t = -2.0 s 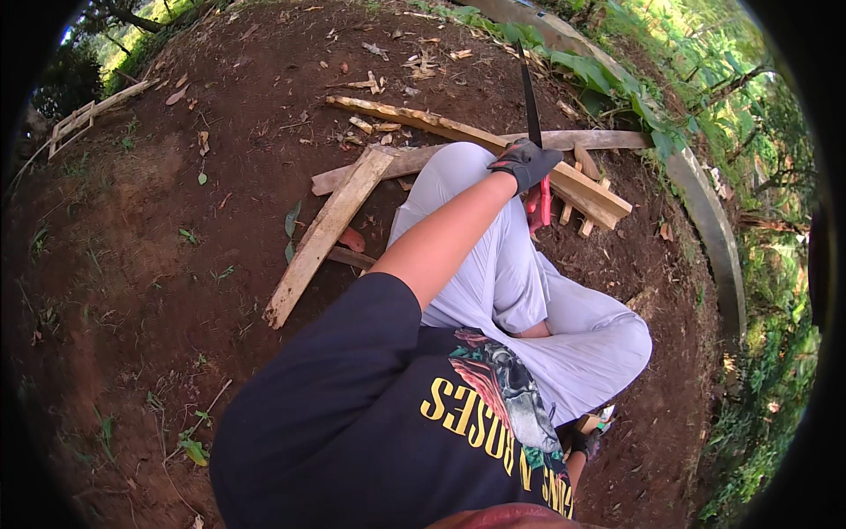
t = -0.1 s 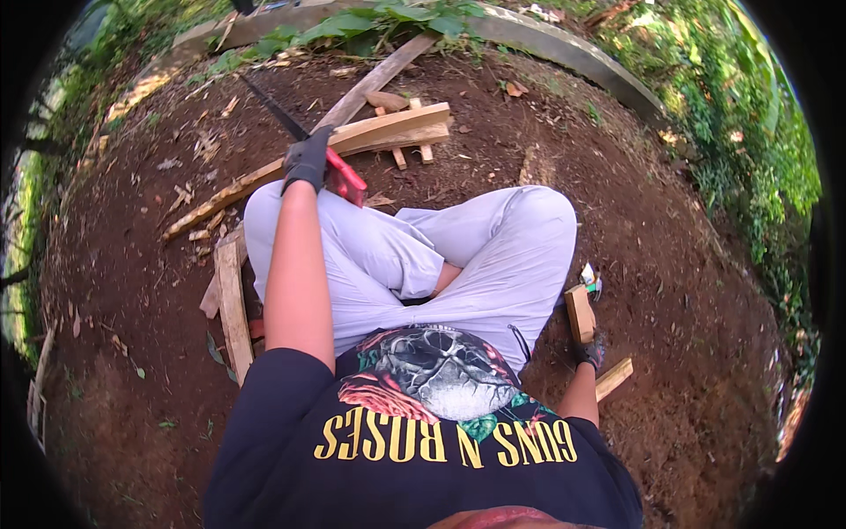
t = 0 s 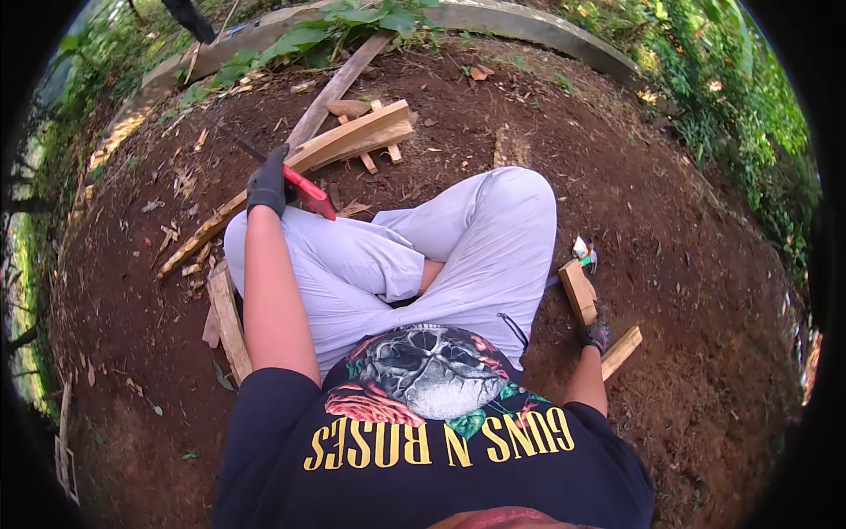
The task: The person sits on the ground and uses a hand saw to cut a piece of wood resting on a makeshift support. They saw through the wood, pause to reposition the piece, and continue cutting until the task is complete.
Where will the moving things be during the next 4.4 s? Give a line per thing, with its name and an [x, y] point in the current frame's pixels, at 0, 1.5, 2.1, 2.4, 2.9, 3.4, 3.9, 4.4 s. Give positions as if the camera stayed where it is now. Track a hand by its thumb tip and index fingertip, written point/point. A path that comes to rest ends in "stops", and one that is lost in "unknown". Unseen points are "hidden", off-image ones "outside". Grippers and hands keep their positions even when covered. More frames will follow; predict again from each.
hand saw with red handle: [279, 169] [226, 180] [232, 181] [233, 180] [237, 178] [239, 182] [234, 183] [234, 177]
short yellowish wood block: [620, 352] [623, 335] [624, 342] [622, 339] stops
left hand: [272, 148]/[276, 167] [219, 152]/[231, 157] [224, 152]/[234, 158] stops
right hand: [577, 316]/[599, 303] [594, 338]/[600, 350] [604, 340]/[603, 357] [597, 342]/[604, 359] [573, 298]/[587, 278] [570, 301]/[581, 281] [568, 300]/[582, 281] [599, 339]/[614, 346]

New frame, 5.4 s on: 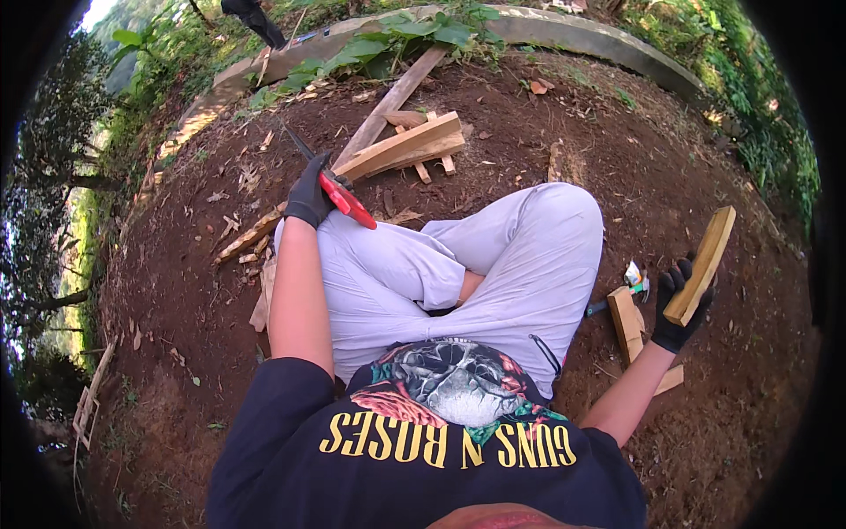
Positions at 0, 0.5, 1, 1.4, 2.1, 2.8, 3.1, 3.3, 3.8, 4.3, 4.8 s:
hand saw with red handle: [324, 177] [345, 134] [346, 124] [344, 122] [346, 126] [343, 127] [341, 131] [345, 132] [344, 130] [347, 128] [341, 131]
long tapered wooden plank: [338, 173] [338, 173] [338, 173] [350, 176] stops
short yellowish wood block: [701, 266] [504, 120] [496, 158] [497, 162] [497, 162] [500, 127] [478, 104] [482, 139] [449, 137] [447, 142] [428, 142]
left hand: [322, 155]/[329, 157] [336, 110]/[351, 119] [338, 102]/[346, 111] [336, 100]/[344, 109] [341, 105]/[349, 117] [337, 107]/[345, 115] [338, 109]/[345, 115] [340, 110]/[348, 114] [344, 109]/[350, 117] [346, 108]/[351, 120] [343, 107]/[345, 123]
right hand: [712, 289]/[695, 256] [514, 107]/[502, 115] [497, 159]/[512, 157] [452, 139]/[465, 116] [482, 108]/[502, 101] [494, 133]/[519, 114] [474, 116]/[498, 95] [476, 147]/[492, 128] [471, 140]/[495, 137] [461, 152]/[444, 135] [427, 150]/[421, 134]

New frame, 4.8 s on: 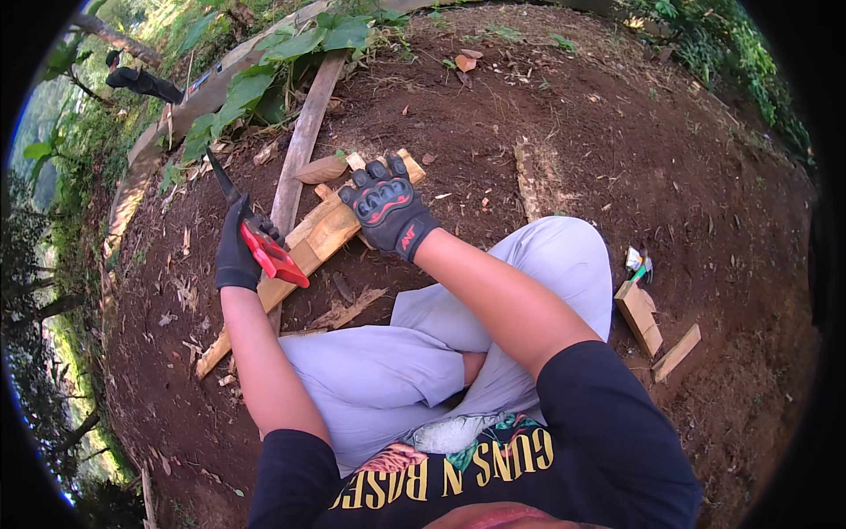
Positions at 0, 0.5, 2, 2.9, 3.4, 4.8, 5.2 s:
hand saw with red handle: [251, 227] [272, 230] [285, 232] [276, 232] [272, 228] [287, 208] [290, 202]
long tapered wooden plank: [288, 274] [288, 274] [288, 274] [288, 274] [307, 255] [313, 244] [301, 247]
short yellowish wood block: [360, 208] [362, 204] [356, 205] [355, 204] [376, 193] [433, 139] [412, 147]
left hand: [240, 198]/[252, 212] [273, 203]/[279, 214] [290, 202]/[288, 222] [281, 206]/[284, 215] [271, 203]/[278, 210] [288, 183]/[298, 205] [284, 178]/[298, 192]
right hand: [362, 211]/[348, 191] [344, 207]/[336, 190] [415, 167]/[417, 167] [387, 174]/[398, 168] [414, 158]/[416, 146] [408, 180]/[382, 152] [387, 188]/[364, 136]

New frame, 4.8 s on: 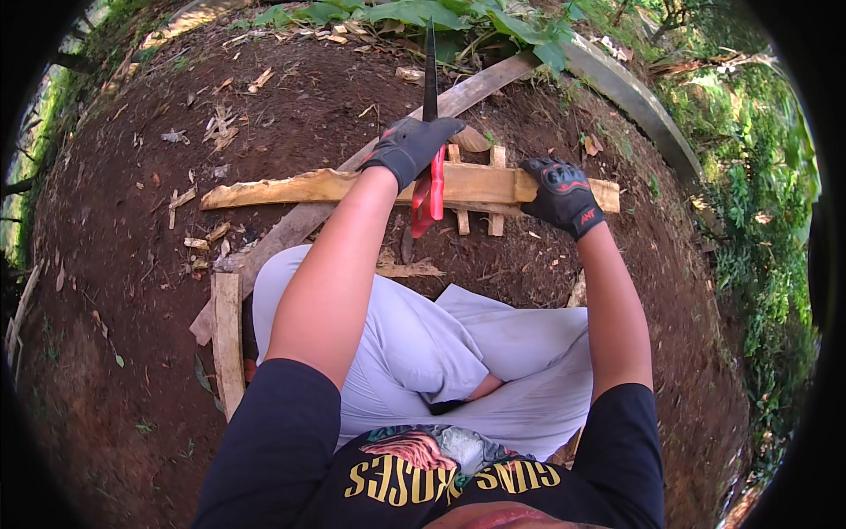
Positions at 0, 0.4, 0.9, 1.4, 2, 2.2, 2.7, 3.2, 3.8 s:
hand saw with red handle: [431, 139] [442, 138] [495, 157] [573, 175] [540, 180] [523, 186] [531, 178] [523, 184] [508, 191]
long tapered wooden plank: [410, 185] [423, 183] [423, 183] [439, 186] [426, 184] [419, 182] [406, 178] [405, 179] [414, 180]
left hand: [465, 125]/[433, 144] [465, 117]/[449, 136] [500, 144]/[506, 156] [494, 184]/[481, 141] [488, 212]/[481, 162] [492, 209]/[486, 160] [500, 202]/[488, 163] stops
right hand: [527, 204]/[525, 167] [530, 202]/[552, 154] [474, 259]/[504, 218] [569, 239]/[598, 207] [539, 240]/[561, 210] [522, 245]/[541, 212] [533, 238]/[551, 209] [526, 241]/[542, 210] [496, 257]/[518, 223]

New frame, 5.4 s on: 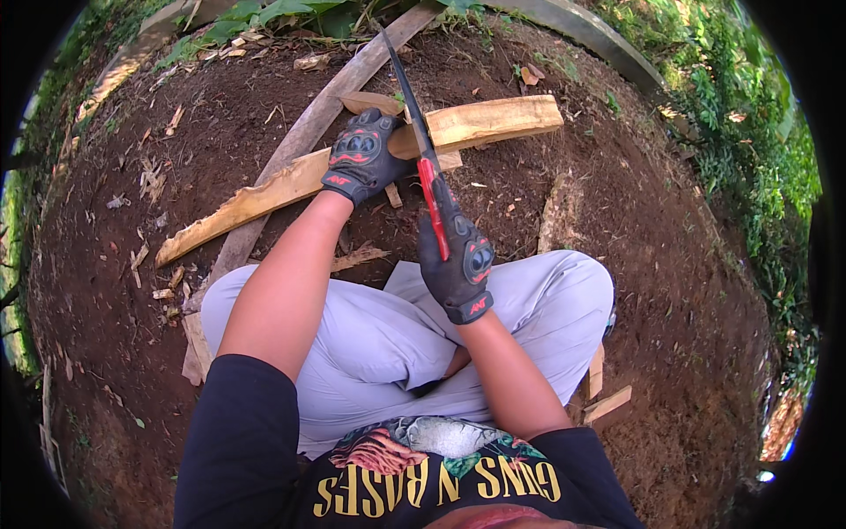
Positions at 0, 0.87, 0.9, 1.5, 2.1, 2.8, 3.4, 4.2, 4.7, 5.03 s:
hand saw with red handle: [424, 151] [435, 156] [437, 152] [444, 147] [447, 155] [447, 155] [442, 145] [655, 193] [603, 176] [600, 179]
long tapered wooden plank: [357, 156] [360, 156] [360, 156] [339, 165] [333, 167] [341, 163] [339, 161] [350, 160] [364, 153] [364, 153]
short yellowish wood block: [494, 120] [494, 120] [494, 120] [494, 120] [494, 120] [494, 120] [494, 120] [494, 120] [485, 113] [682, 242]
left hand: [415, 156]/[396, 125] [416, 162]/[398, 127] [417, 163]/[399, 128] [421, 161]/[400, 126] [421, 164]/[399, 127] [419, 166]/[400, 126] [418, 160]/[397, 116] [418, 167]/[396, 121] [480, 146]/[460, 98] [672, 264]/[674, 229]
right hand: [428, 225]/[437, 184] [440, 218]/[453, 178] [441, 217]/[454, 177] [455, 203]/[469, 165] [459, 208]/[473, 175] [459, 207]/[472, 174] [458, 199]/[471, 162] [644, 234]/[648, 218] [602, 191]/[599, 183] [592, 187]/[589, 181]

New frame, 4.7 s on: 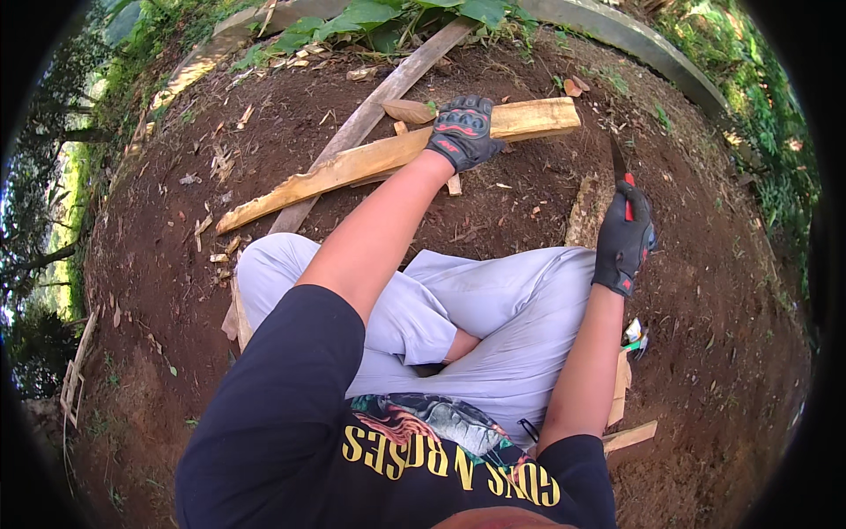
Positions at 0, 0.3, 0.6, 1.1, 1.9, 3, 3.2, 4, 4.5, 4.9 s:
hand saw with red handle: [625, 179] [625, 184] [630, 186] [628, 184] [535, 101] [453, 109] [452, 109] [465, 156] [484, 218] [495, 227]
long tapered wooden plank: [394, 152] [394, 152] [394, 152] [385, 156] [378, 155] [377, 158] [375, 159] [377, 157] [374, 155] [383, 157]
short yellowish wood block: [518, 120] [722, 264] [650, 384] stops
left hand: [506, 149]/[490, 105] [698, 277]/[701, 237] [659, 336]/[681, 269] [454, 171]/[437, 122] [453, 152]/[439, 121] [446, 140]/[445, 131] [448, 139]/[447, 131] [447, 139]/[444, 128] [438, 132]/[437, 126] [436, 142]/[433, 124]
right hand: [623, 193]/[622, 187] [616, 192]/[615, 186] [619, 194]/[615, 185] [629, 195]/[630, 186] [548, 153]/[572, 121] [461, 149]/[478, 123] [467, 147]/[481, 124] [480, 209]/[493, 182] [501, 286]/[515, 253] [510, 308]/[525, 272]

